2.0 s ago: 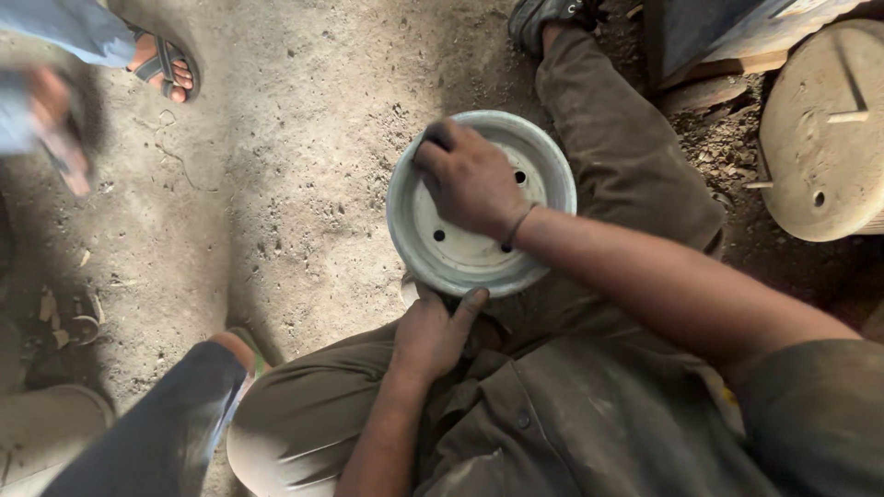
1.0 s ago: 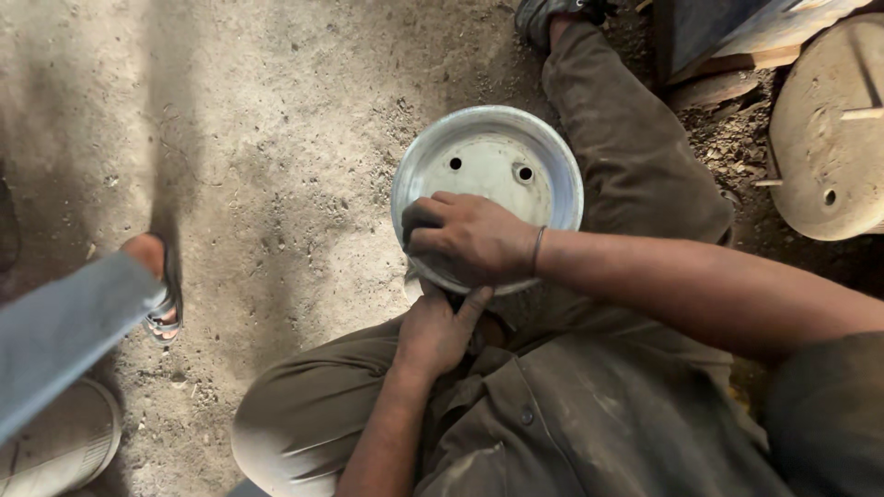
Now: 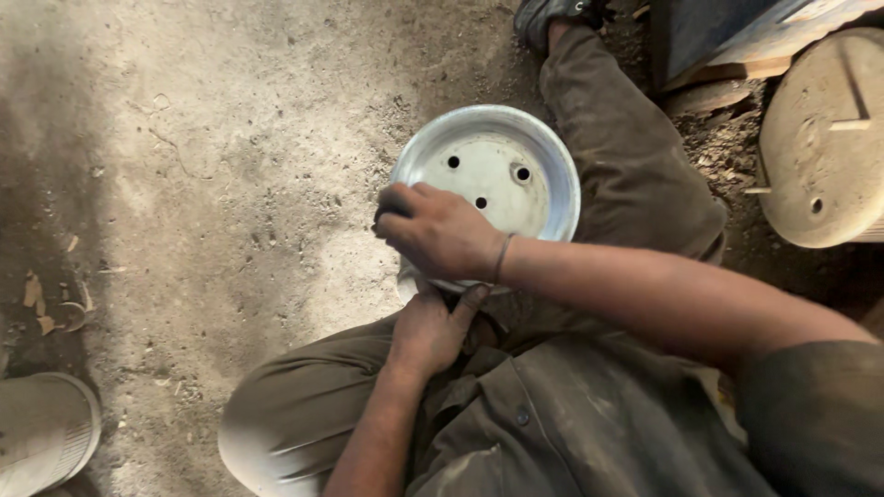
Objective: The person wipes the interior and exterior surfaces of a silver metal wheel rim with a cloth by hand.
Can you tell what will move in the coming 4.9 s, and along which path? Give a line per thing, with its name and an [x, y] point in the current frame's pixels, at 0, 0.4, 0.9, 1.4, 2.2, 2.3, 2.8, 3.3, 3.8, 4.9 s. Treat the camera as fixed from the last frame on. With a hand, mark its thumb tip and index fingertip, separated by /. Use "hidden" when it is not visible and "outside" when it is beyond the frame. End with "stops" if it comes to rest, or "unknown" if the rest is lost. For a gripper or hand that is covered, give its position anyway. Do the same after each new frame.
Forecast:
silver metal rim with five holes: [486, 197] [495, 197] [493, 195] [483, 202] [475, 200] [475, 193] [473, 150] [441, 142] [441, 142] [488, 185]
small dark scouring pad: [388, 211] [411, 172] [461, 118] [440, 150] [533, 121] [533, 117] [568, 112] [570, 68] outside [560, 137]
dark dotted cloth: hidden hidden hidden [447, 300] [413, 212] [423, 244] [501, 300] [368, 349] stops
left hand: [484, 289]/[444, 289] [488, 286]/[432, 266] [485, 287]/[416, 266] [478, 294]/[426, 278] [424, 195]/[395, 209] [429, 221]/[401, 236] [522, 333]/[494, 306] outside [369, 201]/[307, 176] [365, 158]/[380, 93]
right hand: [396, 214]/[385, 202] [419, 182]/[408, 164] [438, 157]/[436, 141] [428, 181]/[423, 166] [514, 136]/[520, 126] [517, 134]/[524, 122] [555, 113]/[552, 104] [547, 65]/[541, 59] outside [537, 136]/[552, 110]

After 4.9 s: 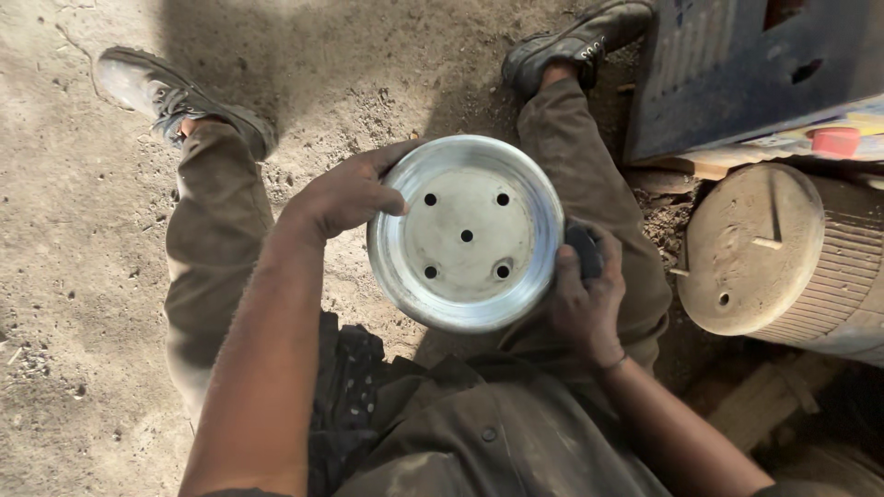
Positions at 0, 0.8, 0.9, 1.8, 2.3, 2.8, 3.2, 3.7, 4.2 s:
silver metal rim with five holes: [466, 235] [486, 223] [489, 223] [483, 221] [483, 217] stops
small dark scouring pad: [583, 250] [435, 158] [455, 146] [414, 210] [408, 259] [409, 210] [427, 190] [415, 208] [441, 177]
left hand: [399, 207]/[427, 145] [378, 215]/[390, 184] [379, 212]/[391, 185] [368, 194]/[396, 177] stops
right hand: [566, 243]/[581, 223] [417, 192]/[400, 172] [434, 171]/[421, 151] [407, 235]/[398, 219] [395, 253]/[396, 242] [400, 225]/[399, 212] [418, 196]/[421, 187] [402, 215]/[401, 204] [435, 178]/[440, 170]

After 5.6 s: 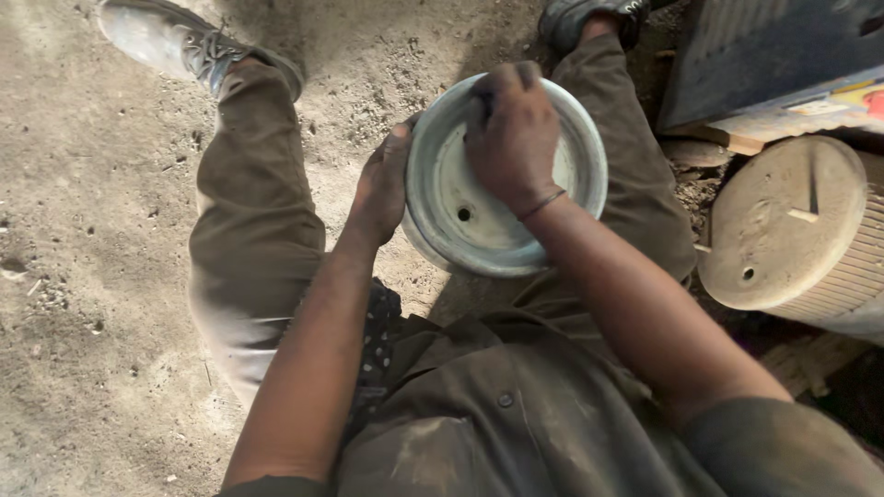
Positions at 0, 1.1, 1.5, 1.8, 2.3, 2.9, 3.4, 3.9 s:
small dark scouring pad: [486, 99] [451, 128] [438, 212] [433, 183] [437, 214] [436, 154] [434, 190] [441, 216]
right hand: [468, 110]/[475, 99] [447, 128]/[449, 119] [430, 221]/[431, 214] [426, 190]/[434, 180] [425, 210]/[430, 201] [435, 164]/[439, 155] [428, 197]/[436, 185] [430, 213]/[430, 207]

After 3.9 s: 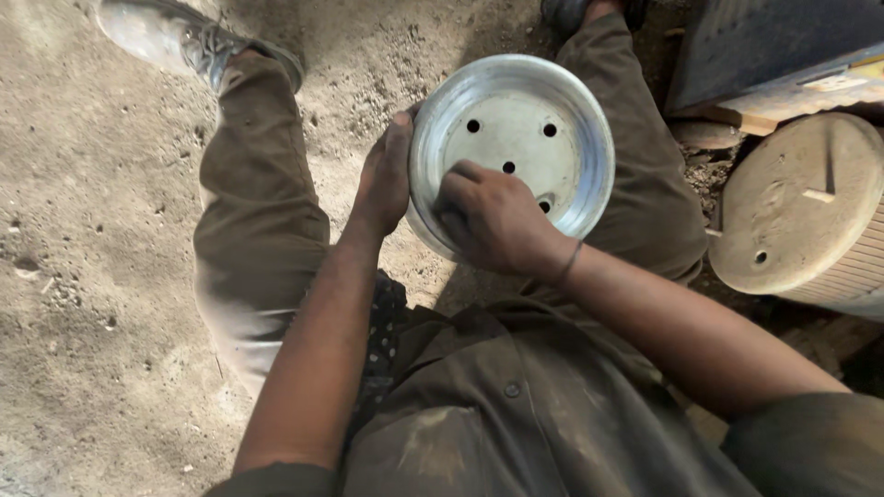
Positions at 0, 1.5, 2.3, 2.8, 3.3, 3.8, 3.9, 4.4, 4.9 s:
small dark scouring pad: [447, 210] [450, 204] [454, 202] [450, 199] [453, 190] [442, 157] [453, 142] [482, 68] [450, 77]
left hand: [396, 117]/[431, 109] [397, 119]/[434, 112] [400, 119]/[436, 111] [398, 120]/[432, 113] [398, 120]/[432, 112] [400, 125]/[433, 115] [402, 126]/[433, 117] [407, 128]/[433, 119] [411, 130]/[439, 122]
right hand: [436, 207]/[436, 201] [437, 205]/[438, 197] [447, 207]/[450, 200] [444, 202]/[445, 196] [446, 207]/[450, 200] [437, 155]/[438, 138] [440, 148]/[437, 128] [471, 84]/[473, 61] [437, 89]/[428, 74]

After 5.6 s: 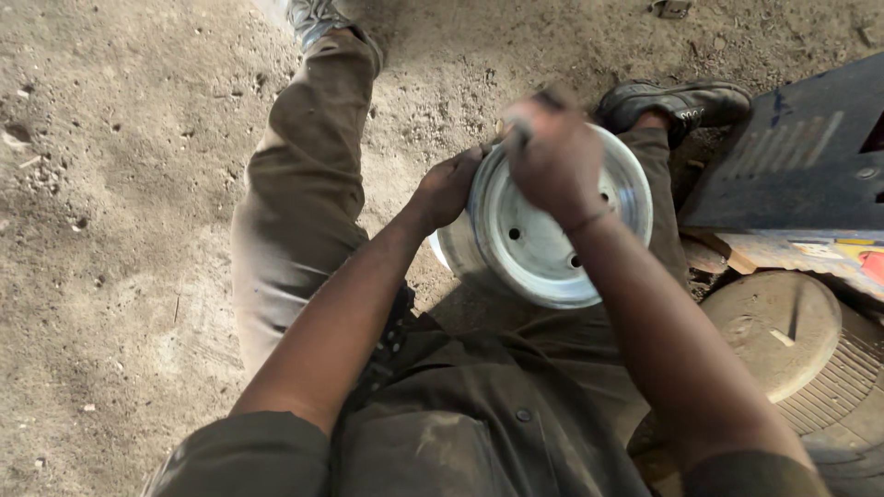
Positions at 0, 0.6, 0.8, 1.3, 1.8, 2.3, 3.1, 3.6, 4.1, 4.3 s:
small dark scouring pad: [522, 127] [467, 181] [465, 198] [522, 138] [486, 180] [501, 172] [542, 136] [511, 167] [529, 150] [506, 164]
right hand: [505, 140]/[504, 138] [465, 176]/[469, 177] [468, 185]/[460, 173] [508, 157]/[509, 136] [493, 187]/[483, 156] [502, 196]/[485, 165] [528, 163]/[530, 139] [507, 184]/[501, 158] [518, 180]/[510, 149] [507, 186]/[501, 158]

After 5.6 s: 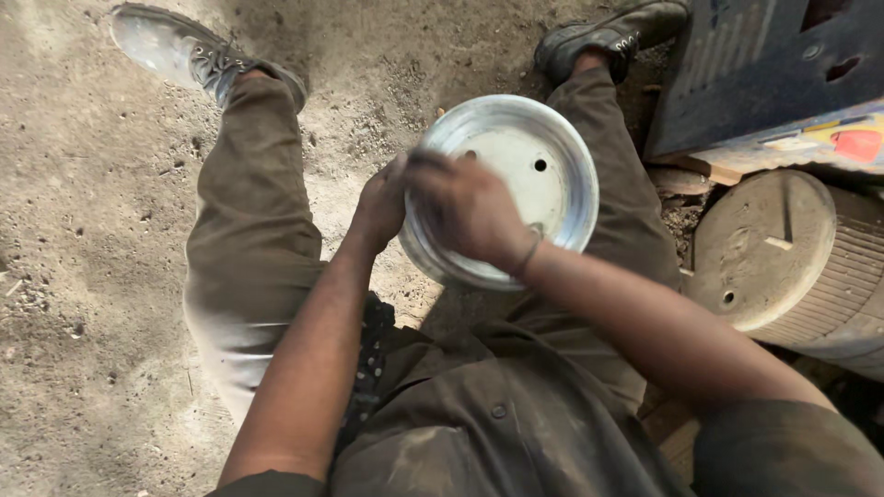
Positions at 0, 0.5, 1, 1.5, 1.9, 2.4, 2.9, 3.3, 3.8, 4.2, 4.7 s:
silver metal rim with five holes: [501, 193] [500, 196] [500, 207] [497, 205] [497, 205] [494, 205] [463, 199] [453, 212] [475, 266] [482, 280] [478, 293]
small dark scouring pad: [423, 168] [416, 157] [404, 149] [384, 183] [395, 172] [411, 156] [529, 188] [569, 180] [586, 271] [629, 268] [620, 263]
left hand: [401, 154]/[427, 161] [406, 160]/[428, 155] [412, 162]/[431, 164] [409, 163]/[431, 161] [413, 163]/[433, 159] [413, 163]/[428, 166] [478, 193]/[428, 139] [601, 397]/[611, 339] [496, 383]/[488, 339] [458, 411]/[449, 374] outside/[462, 450]
right hand: [436, 196]/[420, 173] [418, 174]/[407, 163] [400, 162]/[425, 145] [399, 191]/[418, 183] [394, 229]/[404, 219] [395, 165]/[406, 155] [523, 192]/[527, 171] [547, 197]/[546, 181] [565, 262]/[551, 259] [604, 263]/[580, 255] [644, 249]/[608, 232]

